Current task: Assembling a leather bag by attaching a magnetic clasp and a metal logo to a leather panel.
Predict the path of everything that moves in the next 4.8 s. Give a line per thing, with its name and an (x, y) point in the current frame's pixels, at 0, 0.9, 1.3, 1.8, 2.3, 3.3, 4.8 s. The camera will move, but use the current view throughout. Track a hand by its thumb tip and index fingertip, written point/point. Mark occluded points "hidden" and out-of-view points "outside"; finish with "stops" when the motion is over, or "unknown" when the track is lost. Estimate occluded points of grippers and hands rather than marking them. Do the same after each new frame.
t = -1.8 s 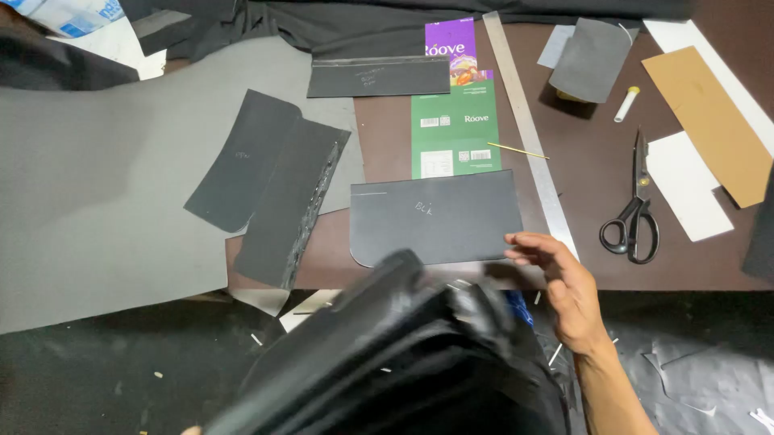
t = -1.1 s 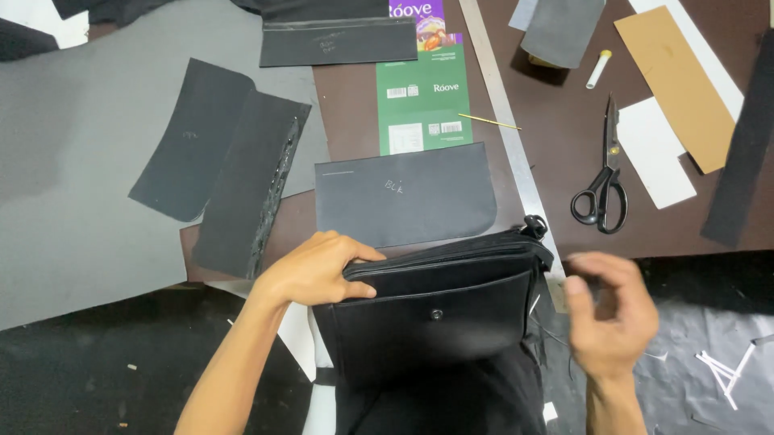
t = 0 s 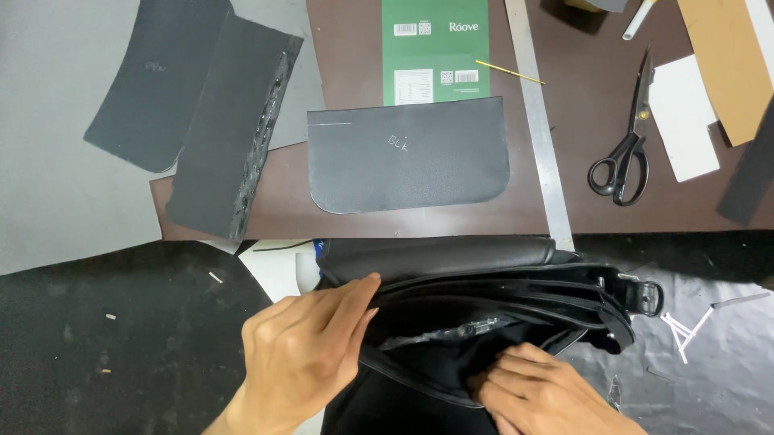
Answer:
black leather bag: (466, 320) (468, 342) (471, 341) (471, 327) (473, 329) (485, 340) outside
small clear plastic packet: (445, 332) (444, 412) (446, 398) (474, 376) (493, 362) (475, 381) outside
left hand: (366, 296)/(371, 280) (387, 370)/(399, 357) (401, 382)/(409, 357) (429, 367)/(429, 369) (416, 365)/(427, 361) (382, 374)/(384, 364) outside
right hand: (483, 389)/(499, 409) outside/(460, 424) outside/(454, 414) (488, 429)/(472, 419) (528, 384)/(510, 370) (518, 419)/(487, 404) unknown

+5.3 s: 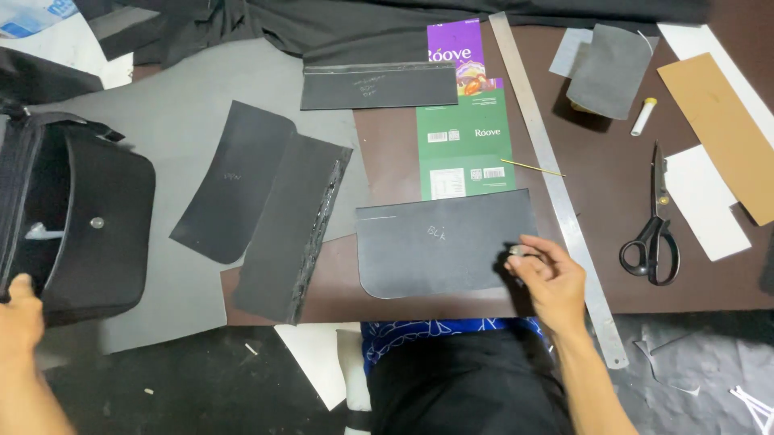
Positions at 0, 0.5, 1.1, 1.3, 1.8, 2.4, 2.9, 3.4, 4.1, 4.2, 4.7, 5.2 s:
black leather bag: (63, 210) (112, 217) stops
round metal magnetic clasp: (518, 250) (455, 214) (441, 215) stops
small clear plastic packet: (19, 217) (51, 225) hidden hidden hidden hidden hidden hidden hidden hidden hidden hidden
right hand: (513, 263)/(521, 243) (456, 221)/(456, 208) (447, 223)/(443, 220) (452, 216)/(445, 207) (448, 212)/(448, 210) (448, 214)/(447, 211) (451, 212)/(449, 209) (450, 213)/(449, 209) (442, 218)/(443, 206) (441, 218)/(440, 208) (443, 224)/(447, 222) (484, 193)/(475, 179)

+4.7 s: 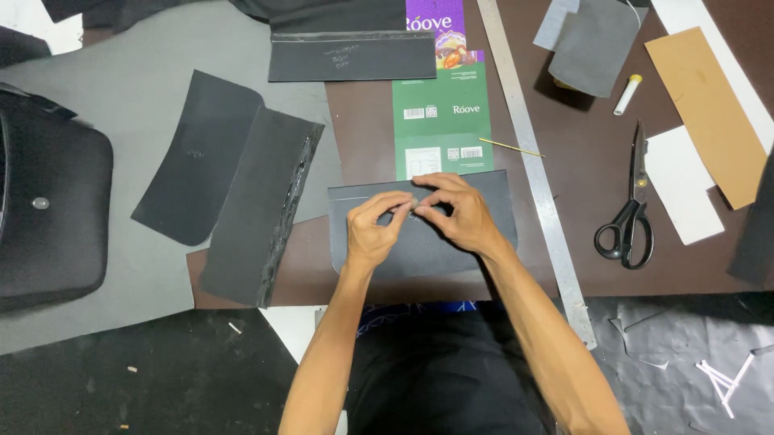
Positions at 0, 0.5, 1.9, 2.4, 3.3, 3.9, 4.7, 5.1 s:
right hand: (417, 210)/(421, 208) (460, 178)/(451, 163) (448, 203)/(424, 204) stops

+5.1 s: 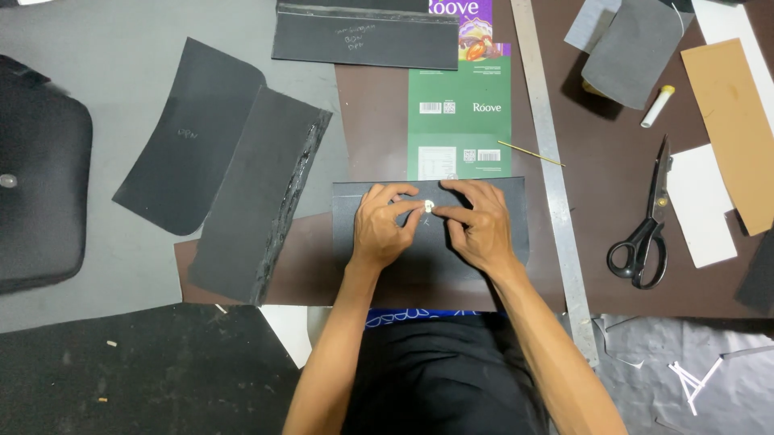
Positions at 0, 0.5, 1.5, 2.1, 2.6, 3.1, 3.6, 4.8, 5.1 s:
left hand: (423, 208)/(424, 206) (424, 209)/(422, 206) (418, 207)/(426, 199) (426, 205)/(423, 207) (421, 208)/(424, 205) (420, 209)/(422, 202) (420, 203)/(421, 201) (418, 201)/(420, 199) (402, 204)/(423, 193)
right hand: (454, 212)/(436, 214) (450, 212)/(436, 217) (453, 213)/(438, 217) (447, 206)/(437, 201) (431, 205)/(432, 205) stops

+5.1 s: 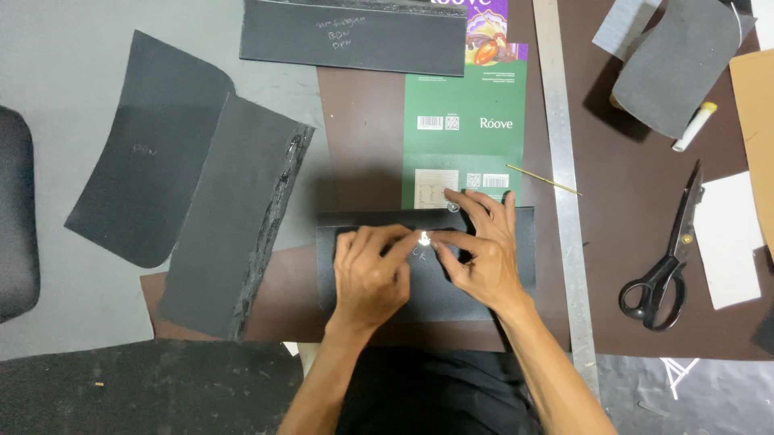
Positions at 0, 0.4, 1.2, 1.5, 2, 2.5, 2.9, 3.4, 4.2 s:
thin yellow marking pen refill: (544, 180) (544, 180) (544, 180) (544, 180) (529, 175) (470, 217) (464, 217) (435, 225) (428, 226)
left hand: (394, 248)/(419, 237) (400, 269)/(424, 249) (400, 273)/(423, 248) (399, 275)/(424, 247) (403, 281)/(425, 247) (410, 278)/(425, 249) (420, 274)/(428, 262) (436, 277)/(427, 258) (435, 283)/(429, 268)
right hand: (433, 242)/(431, 240) (432, 241)/(431, 240) (463, 236)/(464, 219) (476, 233)/(479, 216) (534, 187)/(528, 170) (475, 215)/(473, 210) (469, 215)/(466, 212) (434, 224)/(429, 226) (431, 224)/(428, 227)

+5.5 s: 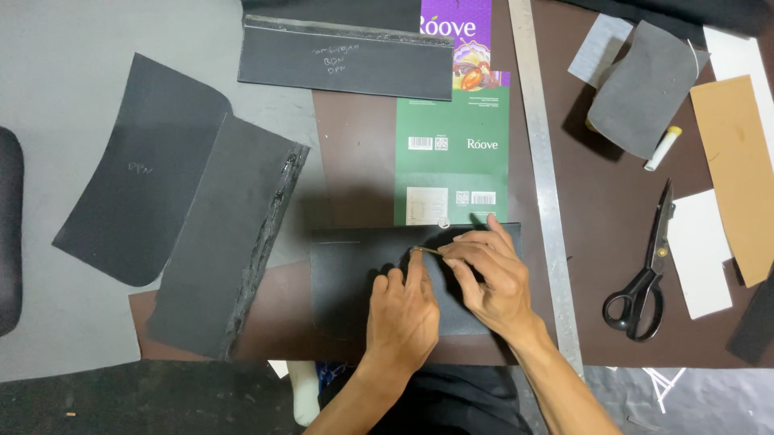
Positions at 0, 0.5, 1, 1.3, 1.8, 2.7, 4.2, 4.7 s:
thin yellow marking pen refill: (440, 254) (441, 262) (437, 273) (444, 267) (450, 272) (439, 273) (395, 302) (406, 298)
left hand: (420, 292)/(418, 262) (419, 293)/(419, 265) (414, 294)/(416, 267) (411, 292)/(414, 272) (408, 295)/(404, 282) (412, 233)/(416, 244) (420, 240)/(432, 224) (416, 243)/(430, 225)
right hand: (452, 255)/(447, 257) (455, 268)/(447, 272) (451, 279)/(443, 283) (455, 272)/(453, 274) (456, 273)/(456, 274) (444, 271)/(445, 269) (394, 314)/(392, 306) (416, 309)/(412, 307)

